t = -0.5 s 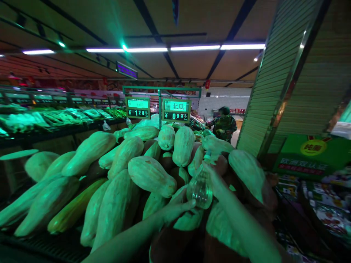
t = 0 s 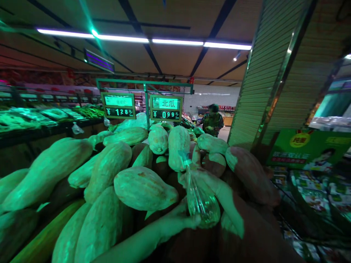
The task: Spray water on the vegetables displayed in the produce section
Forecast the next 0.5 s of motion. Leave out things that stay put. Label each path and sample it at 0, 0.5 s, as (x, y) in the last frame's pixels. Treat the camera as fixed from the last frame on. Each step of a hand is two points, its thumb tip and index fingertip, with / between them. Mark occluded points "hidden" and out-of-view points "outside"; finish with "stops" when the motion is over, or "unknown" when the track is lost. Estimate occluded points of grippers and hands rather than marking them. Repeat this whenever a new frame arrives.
clear plastic spray bottle: (200, 197) (199, 178)
left hand: (201, 218)/(206, 198) (195, 201)/(192, 191)

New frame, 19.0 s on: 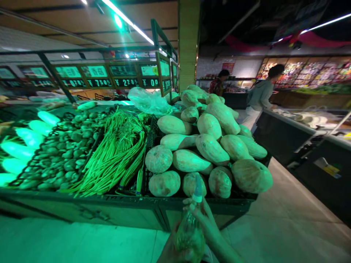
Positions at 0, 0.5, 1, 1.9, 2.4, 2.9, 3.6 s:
clear plastic spray bottle: (191, 225) (213, 234) (148, 246) (34, 234) (93, 186) (116, 166) outside
right hand: (192, 206)/(192, 196) (197, 172)/(197, 164) (147, 221)/(154, 207) (19, 234)/(35, 224) (94, 173)/(104, 169) (117, 155)/(126, 155) outside/(4, 167)

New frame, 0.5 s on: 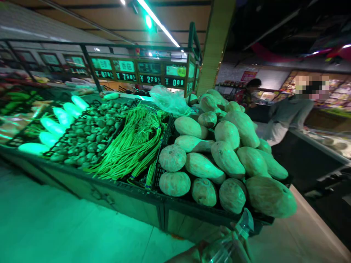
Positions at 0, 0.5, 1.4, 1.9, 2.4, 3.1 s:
clear plastic spray bottle: (226, 245) (157, 240) (61, 203) (111, 171) (133, 157) (36, 155)
right hand: (213, 178)/(214, 170) (159, 216)/(164, 203) (51, 200)/(62, 194) (113, 159)/(121, 157) (136, 146)/(143, 148) (33, 140)/(44, 140)

